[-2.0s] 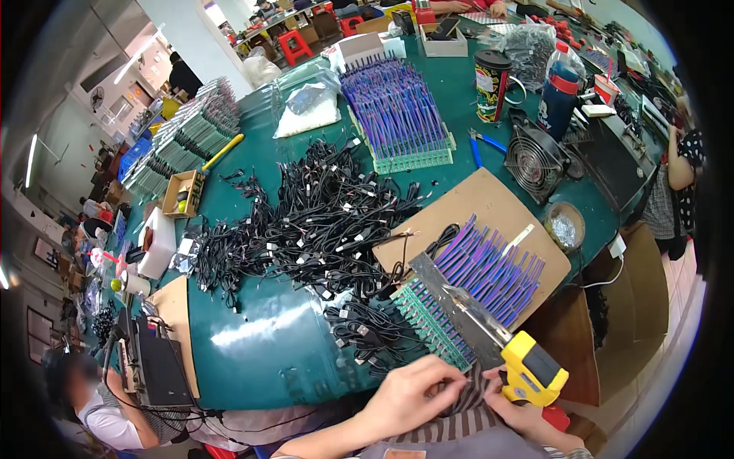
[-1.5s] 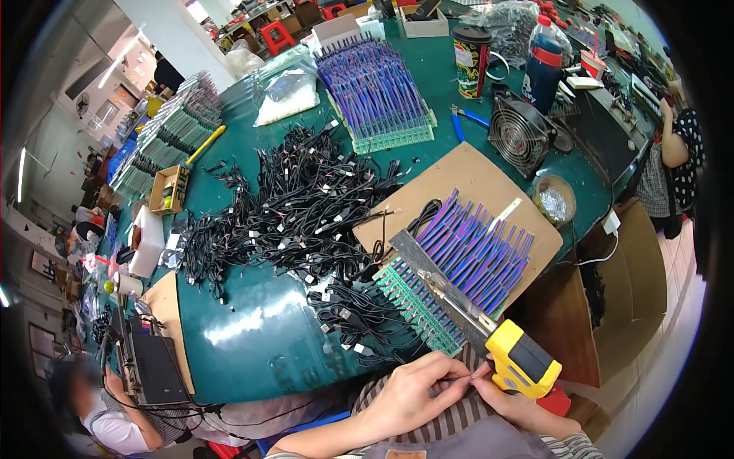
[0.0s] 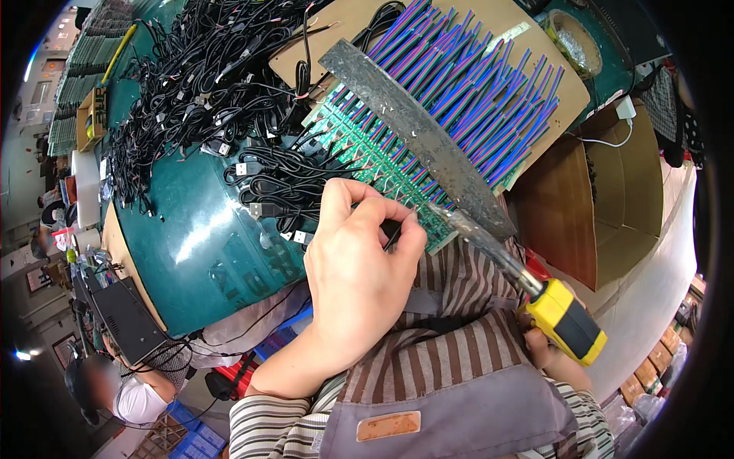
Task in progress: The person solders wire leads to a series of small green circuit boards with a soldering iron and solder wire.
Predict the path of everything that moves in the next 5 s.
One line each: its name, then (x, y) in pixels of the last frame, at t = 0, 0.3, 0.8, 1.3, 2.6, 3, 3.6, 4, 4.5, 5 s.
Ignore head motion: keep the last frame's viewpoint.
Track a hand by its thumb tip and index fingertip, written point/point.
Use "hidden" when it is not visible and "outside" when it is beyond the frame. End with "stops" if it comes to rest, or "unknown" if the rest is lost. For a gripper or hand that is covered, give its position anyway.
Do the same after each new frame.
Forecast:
yellow soldering gun: (559, 316) (567, 313) (563, 315) (558, 320) (587, 298) (589, 292) (573, 319) (561, 319) stops
bundled black USB cable: hidden hidden hidden hidden hidden (308, 92) (352, 145) (347, 147) stops
bundled black USB cable: (390, 232) (387, 232) (380, 246) (382, 239) (379, 249) (379, 249) hidden hidden hidden hidden
left hand: (403, 225)/(397, 222) (402, 224)/(396, 221) (405, 230)/(408, 216) (405, 228)/(407, 218) (401, 227)/(401, 202) (304, 31)/(298, 29) (406, 249)/(417, 229) (404, 248)/(416, 231) (402, 247)/(415, 230) (405, 254)/(420, 235)
right hand: (515, 334)/(525, 308) (523, 337)/(522, 310) (522, 343)/(524, 312) (516, 340)/(522, 317) (565, 323)/(556, 277) (561, 323)/(553, 271) (533, 336)/(532, 310) (522, 342)/(528, 315) (523, 343)/(529, 317) (527, 345)/(532, 314)

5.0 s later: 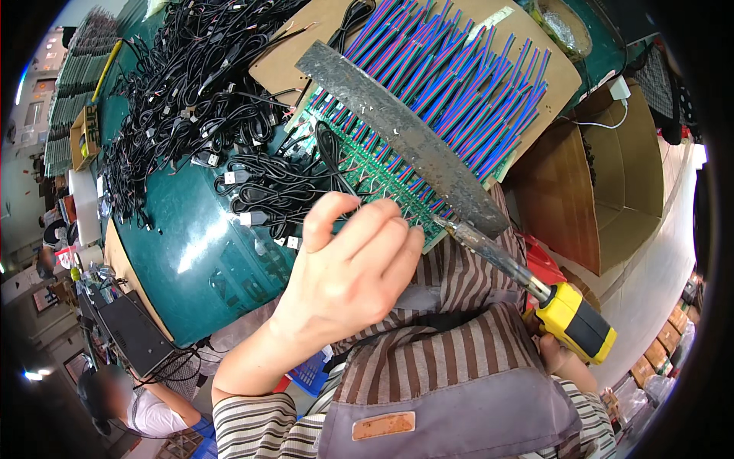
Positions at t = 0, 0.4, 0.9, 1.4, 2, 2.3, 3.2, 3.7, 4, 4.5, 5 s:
yellow soldering gun: (569, 319) (564, 319) (573, 320) (589, 299) (587, 295) (585, 292) (593, 265) (525, 245) (526, 244) (543, 241) (574, 323)
bundled black USB cable: (330, 151) (331, 150) (331, 147) (336, 148) (344, 172) stops
bundled black USB cable: hidden hidden hidden (249, 113) (256, 119) (266, 119) hidden hidden (404, 290) (396, 282) (388, 256)
left hand: (398, 254)/(412, 234) (399, 253)/(413, 235) (400, 249)/(413, 233) (401, 253)/(416, 237) (303, 105)/(298, 90) (318, 100)/(315, 87) (391, 238)/(394, 234) (443, 281)/(446, 277) (434, 275)/(434, 267) (432, 270)/(429, 265) (411, 240)/(403, 234)
right hand: (530, 342)/(535, 310) (526, 340)/(533, 314) (530, 345)/(535, 309) (557, 331)/(547, 293) (555, 329)/(543, 277) (553, 330)/(543, 277) (520, 320)/(538, 252) (453, 285)/(457, 256) (455, 271)/(463, 249) (466, 278)/(476, 238) (530, 329)/(529, 318)

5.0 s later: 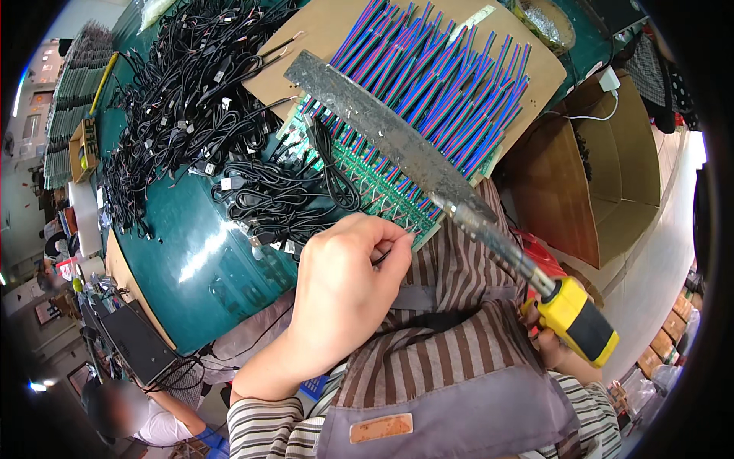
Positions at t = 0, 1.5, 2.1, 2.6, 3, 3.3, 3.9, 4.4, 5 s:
yellow soldering gun: (571, 317) (563, 328) (565, 328) (636, 208) (436, 173) (507, 150) (591, 120) (595, 124) (637, 151)
flat dark metal bar: (392, 134) (392, 134) (392, 134) (392, 134) (392, 134) (400, 105) (471, 70) (478, 71) (510, 66)
green circuit board strip with ribbon wires: (365, 168) (365, 168) (365, 168) (365, 168) (365, 168) (380, 168) (133, 321) (144, 290) (144, 290)
green circuit board panels with ribbon wires: hidden hidden hidden hidden hidden hidden (403, 142) (403, 142) (376, 173)
left hand: (401, 240)/(394, 235) (407, 240)/(398, 241) (411, 240)/(401, 243) (410, 243)/(400, 245) (327, 163)/(290, 131) (315, 164)/(286, 133) (114, 342)/(113, 332) (258, 142)/(236, 121) (347, 144)/(321, 101)
right hand: (527, 324)/(525, 313) (519, 324)/(538, 312) (527, 337)/(536, 316) (531, 247)/(584, 158) (447, 203)/(459, 140) (458, 188)/(502, 121) (520, 159)/(568, 104) (522, 160)/(570, 113) (553, 179)/(579, 133)

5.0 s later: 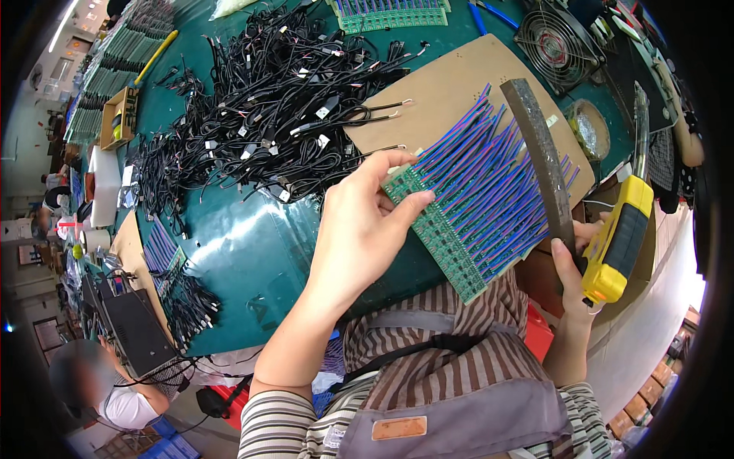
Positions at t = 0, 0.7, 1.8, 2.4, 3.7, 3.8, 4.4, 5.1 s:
yellow soldering gun: (619, 235) (498, 258) (527, 227) (523, 232) (616, 258) (613, 260) (561, 285) (569, 325)
flat dark metal bar: (547, 166) (444, 191) (463, 195) (456, 200) (449, 217) stops
green circuit board panels with ribbon wires: (445, 227) (431, 227) (431, 235) stops
tiny black three-pin component: hidden hidden hidden hidden (330, 237) (329, 238) (343, 246) hidden
left hand: (428, 201)/(412, 161) (418, 205)/(386, 174) (202, 268)/(192, 260) (257, 185)/(220, 163) (329, 251)/(319, 239) (328, 251)/(318, 239) (337, 254)/(332, 248) (395, 244)/(396, 233)
right hand: (557, 247)/(582, 219) (475, 268)/(511, 231) (496, 257)/(537, 214) (487, 258)/(529, 214) (602, 295)/(582, 246) (597, 300)/(577, 250) (525, 327)/(514, 274) (485, 323)/(527, 298)

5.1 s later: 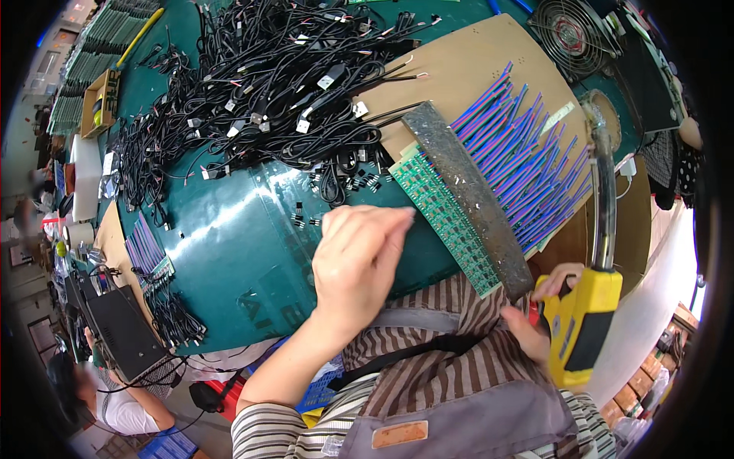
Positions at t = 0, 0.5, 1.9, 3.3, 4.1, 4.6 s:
yellow soldering gun: (585, 319) (586, 276) (561, 302) (575, 309) (566, 306) (569, 301)
left hand: (408, 227)/(411, 215) (439, 236)/(446, 229) (393, 175)/(394, 182) stops
right hand: (499, 314)/(544, 288) (506, 284)/(549, 256) (512, 330)/(513, 305) (518, 333)/(521, 310) stops

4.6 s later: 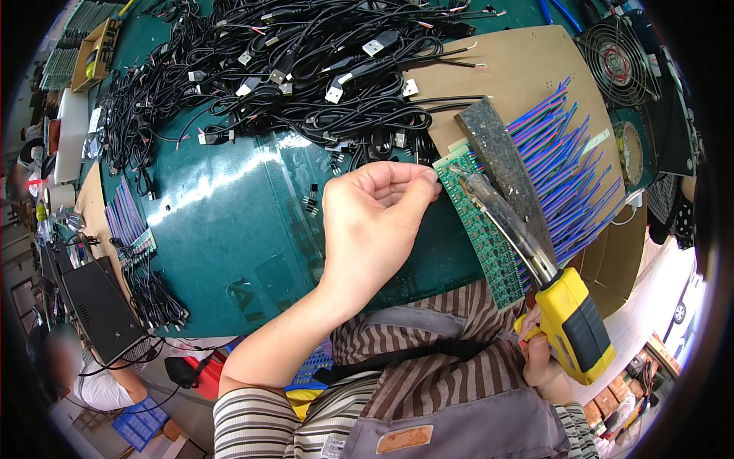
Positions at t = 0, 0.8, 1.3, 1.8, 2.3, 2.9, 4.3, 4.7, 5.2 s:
yellow soldering gun: (571, 319) (584, 323) (640, 327) (651, 280) (626, 304) (601, 310) (566, 326) (568, 328) (581, 321)
tiny black three-pin component: hidden hidden hidden hidden (325, 210) (423, 192) (440, 187) stops
right hand: (520, 342)/(525, 316) (529, 345)/(530, 316) (613, 347)/(608, 295) (630, 277)/(635, 258) (605, 324)/(601, 278) (569, 342)/(557, 285) (525, 337)/(535, 306) (520, 343)/(530, 323) (533, 339)/(534, 320)

